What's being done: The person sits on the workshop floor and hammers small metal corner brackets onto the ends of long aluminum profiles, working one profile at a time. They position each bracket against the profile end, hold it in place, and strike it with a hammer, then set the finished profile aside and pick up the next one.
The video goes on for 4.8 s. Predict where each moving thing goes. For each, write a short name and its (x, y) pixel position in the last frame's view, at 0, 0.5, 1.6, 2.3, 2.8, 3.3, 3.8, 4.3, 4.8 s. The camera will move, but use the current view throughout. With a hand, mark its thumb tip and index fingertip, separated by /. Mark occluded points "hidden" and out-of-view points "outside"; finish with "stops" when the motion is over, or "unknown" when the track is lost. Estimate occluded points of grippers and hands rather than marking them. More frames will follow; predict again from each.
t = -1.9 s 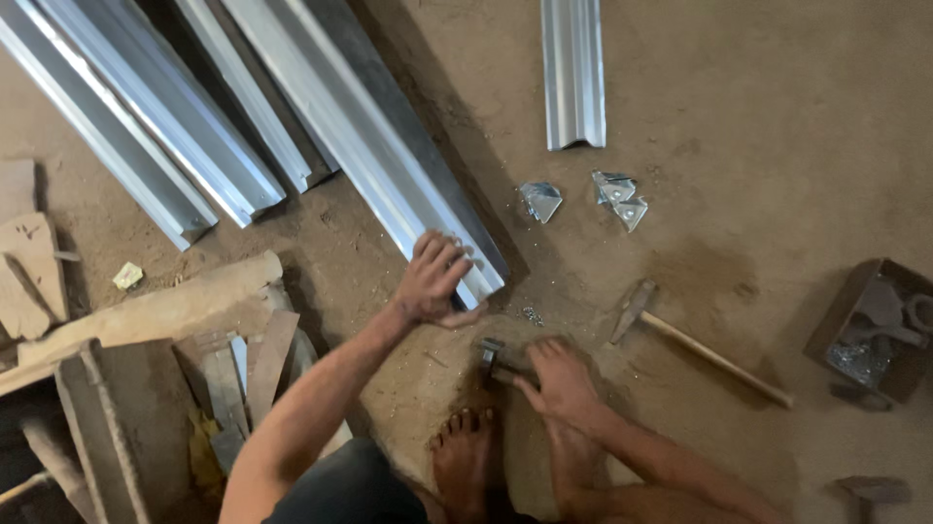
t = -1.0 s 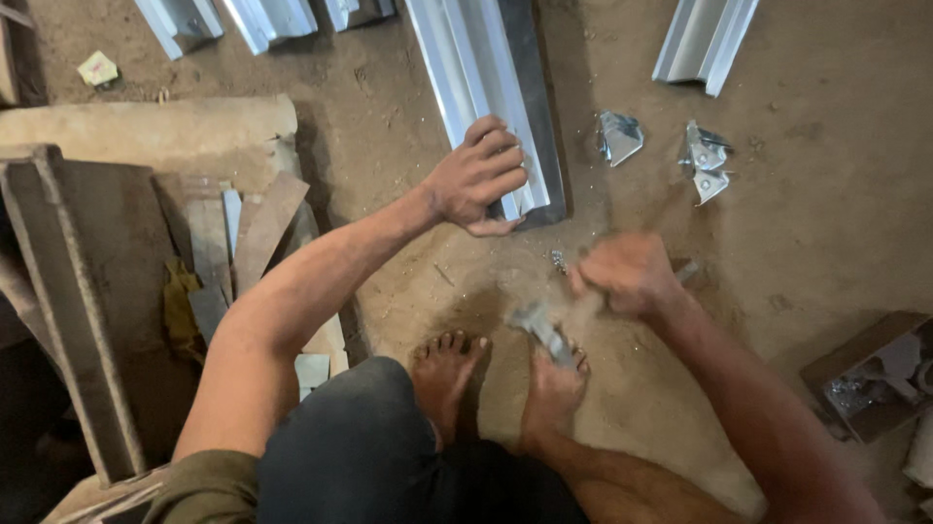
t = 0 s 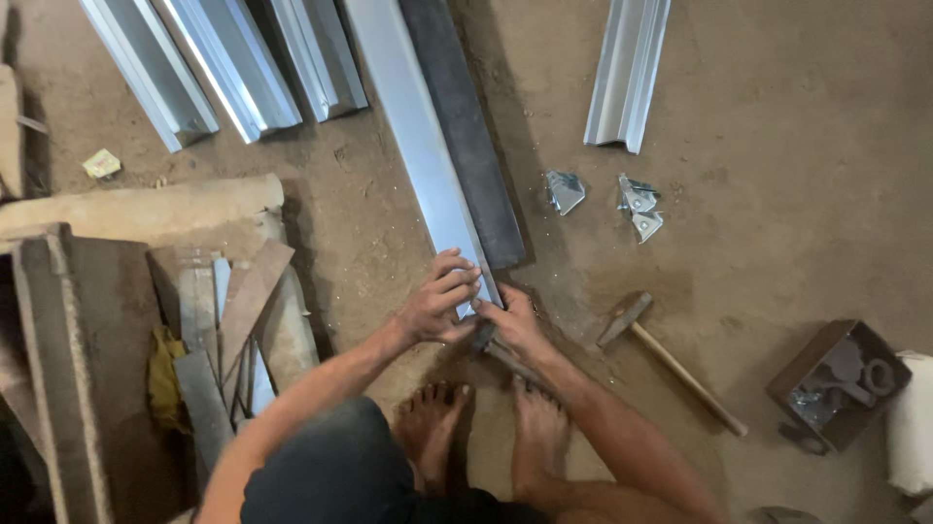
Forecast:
long aluminum profile: (420, 146) (412, 129) (418, 126) (444, 180) (458, 209) (431, 221) (451, 218) (463, 216) (460, 208)
hammer with light wooden handle: (674, 364) (674, 364) (674, 364) (674, 364) (674, 364) (674, 364) (672, 360) (585, 347) (550, 314)
left hand: (474, 315)/(477, 287) (485, 309)/(462, 245) (485, 297)/(475, 236) (494, 292)/(477, 227) (500, 293)/(480, 229) (470, 305)/(453, 232) (489, 297)/(472, 228) (501, 292)/(484, 228) (498, 290)/(482, 226)
right hand: (476, 301)/(472, 288) (473, 285)/(470, 282) (474, 283)/(471, 276) (557, 324)/(557, 308) (550, 314)/(552, 304) (490, 276)/(487, 261) (668, 375)/(691, 367) (590, 366)/(603, 362) (572, 351)/(595, 350)

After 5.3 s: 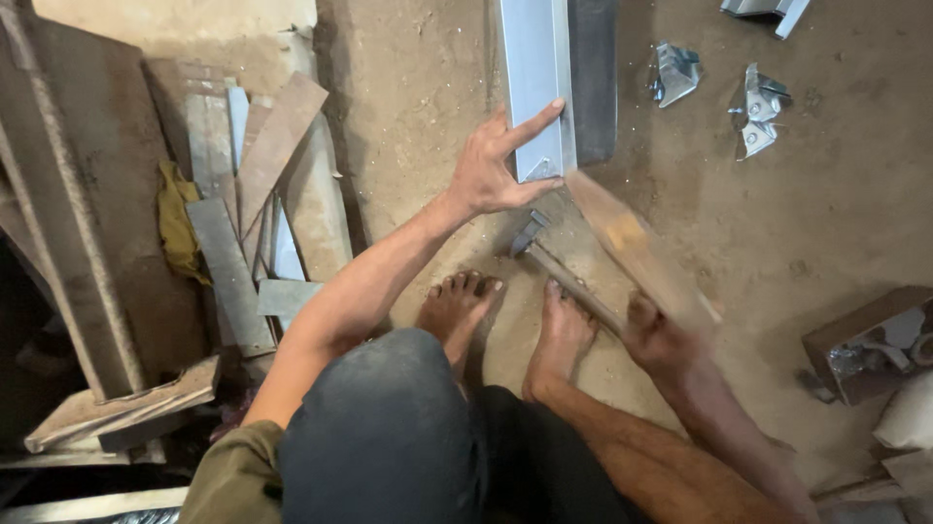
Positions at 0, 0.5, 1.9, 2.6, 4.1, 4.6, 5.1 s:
long aluminum profile: (536, 70) (539, 61) (522, 60) (574, 72) outside outside outside
hammer with light wooden handle: (644, 277) (677, 269) (693, 310) (691, 311) (691, 311) (691, 311) (679, 302)
left hand: (556, 185)/(559, 103) (554, 185)/(561, 104) (546, 181)/(558, 101) (537, 110)/(587, 48) (612, 147)/(584, 89) (557, 172)/(601, 92) (642, 166)/(680, 71)
right hand: (629, 272)/(636, 251) (634, 273)/(644, 264) (678, 320)/(701, 299) (593, 222)/(599, 215) (568, 154)/(564, 145) (565, 142)/(562, 132) (658, 301)/(690, 290)

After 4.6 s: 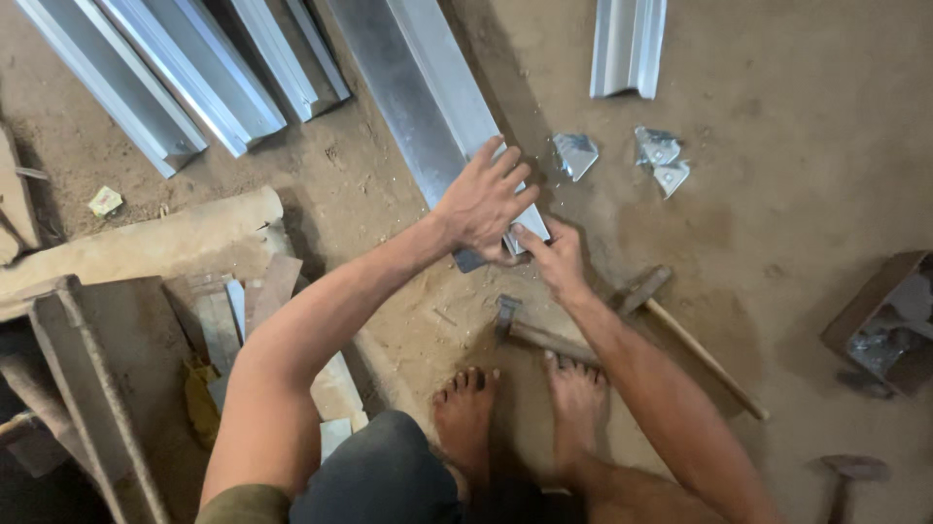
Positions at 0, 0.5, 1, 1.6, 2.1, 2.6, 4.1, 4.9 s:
long aluminum profile: (455, 99) (483, 79) (499, 113) (479, 132) (478, 134) (477, 131) (470, 110) (410, 63)
hammer with dark handle: (557, 344) (557, 344) (557, 344) (557, 344) (557, 344) (557, 344) (557, 344) (580, 354)
hammer with light wooden handle: (692, 345) (686, 335) (675, 362) (631, 314) (599, 302) (616, 316) (693, 320) (720, 325)
left hand: (515, 257)/(526, 185) (573, 236)/(572, 156) (566, 238)/(572, 161) (536, 257)/(544, 189) (533, 256)/(542, 191) (532, 256)/(542, 192) (529, 255)/(546, 192) (525, 157)/(507, 124)
right hand: (518, 228)/(514, 221) (672, 338)/(698, 318) (671, 376)/(678, 377) (641, 356)/(647, 359) (630, 344)/(647, 334) (633, 352)/(646, 360) (696, 359)/(718, 357) (531, 341)/(538, 318)

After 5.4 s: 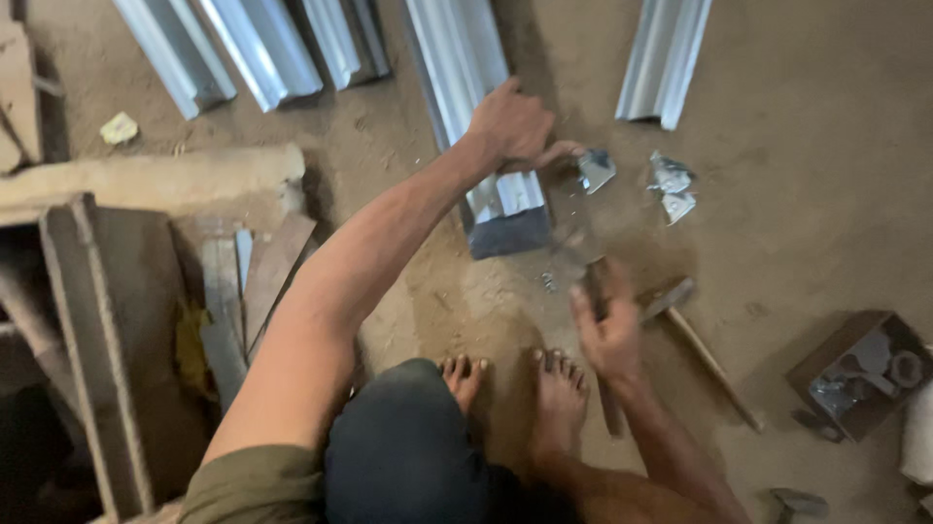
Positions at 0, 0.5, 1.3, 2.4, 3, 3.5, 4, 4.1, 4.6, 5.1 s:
long aluminum profile: (465, 73) (472, 96) (458, 41) (461, 56) (461, 56) (461, 56) (461, 56) (453, 40) (479, 72) (471, 72)
hammer with dark handle: (598, 320) (570, 316) (554, 372) stops
small metal corner bracket: (678, 207) (678, 207) (678, 207) (728, 293) (737, 300) (743, 306) (736, 307) (737, 307) (740, 307) (654, 303)
left hand: (583, 152)/(521, 149) (590, 155)/(528, 149) (582, 152)/(519, 150) (550, 107)/(545, 88) (461, 385)/(476, 355) (458, 391)/(457, 361) outside outside (472, 24)/(494, 3) (508, 245)/(552, 206)
right hand: (580, 293)/(600, 270) (566, 282)/(560, 286) (549, 329)/(556, 297) (734, 270)/(741, 265) (709, 302)/(746, 284) (708, 304)/(749, 291) (711, 306)/(741, 289) (714, 307)/(742, 293) (715, 308)/(747, 293) (639, 308)/(653, 279)

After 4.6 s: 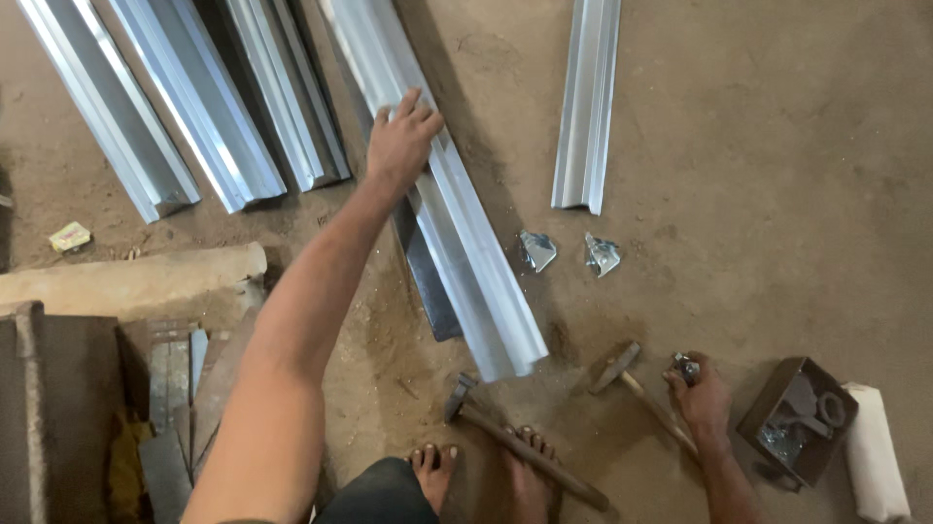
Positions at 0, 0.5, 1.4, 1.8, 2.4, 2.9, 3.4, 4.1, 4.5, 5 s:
long aluminum profile: (430, 175) (423, 175) (407, 166) (408, 162) (405, 163) (402, 163) (388, 175) (387, 170) (386, 177) (384, 177)
small metal corner bracket: (685, 367) (609, 369) (526, 356) (529, 349) (523, 356) (519, 365) (524, 361) (520, 352) stops
left hand: (422, 137)/(439, 121) (467, 325)/(505, 286) (473, 335)/(502, 286) (477, 336)/(502, 286) (476, 334)/(482, 296) (474, 329)/(479, 299) (469, 344)/(490, 295) (469, 344)/(485, 297) stops
right hand: (665, 370)/(689, 353) (597, 376)/(605, 347) (507, 354)/(528, 319) (505, 346)/(528, 313) (501, 358)/(514, 328) (490, 360)/(510, 330) (506, 363)/(521, 329) (505, 358)/(508, 319) stops

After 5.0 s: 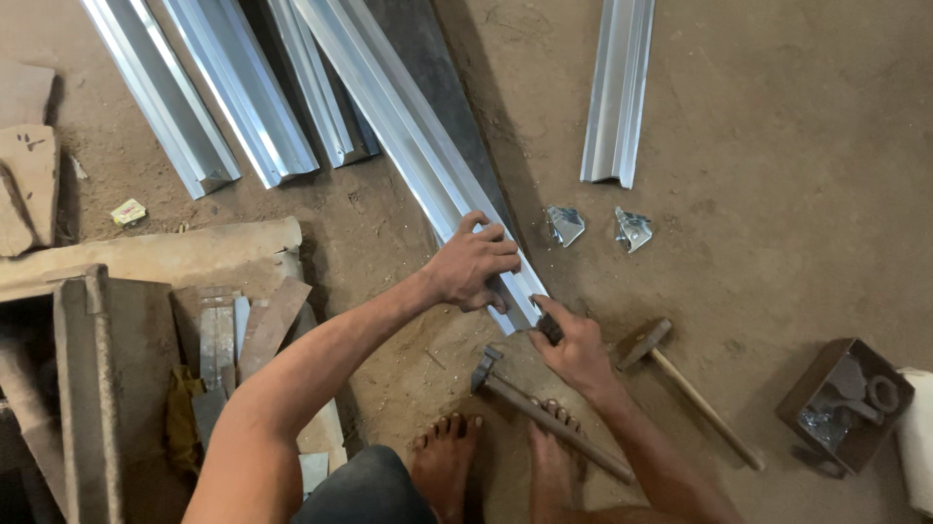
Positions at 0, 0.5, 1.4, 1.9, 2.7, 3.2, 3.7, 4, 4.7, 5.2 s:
long aluminum profile: (413, 153) (431, 177) (434, 189) (436, 191) (400, 145) (395, 143) (407, 158) (429, 194) (405, 135) (435, 183)
small metal corner bracket: (547, 325) (559, 338) (545, 312) (550, 338) (546, 329) (539, 330) (527, 319) (527, 324) hidden hidden
left hand: (498, 315)/(509, 273) (498, 313)/(511, 271) (499, 322)/(513, 273) (497, 320)/(504, 278) (501, 305)/(501, 271) (494, 301)/(497, 274) (482, 325)/(504, 264) (520, 324)/(506, 272) (509, 322)/(504, 269) (511, 320)/(506, 265)
right hand: (530, 333)/(536, 295) (544, 340)/(557, 308) (541, 328)/(547, 295) (528, 344)/(542, 314) (526, 330)/(537, 308) (518, 329)/(529, 301) (506, 323)/(525, 290) (504, 330)/(531, 272) (518, 362)/(528, 344) (556, 407)/(562, 391)

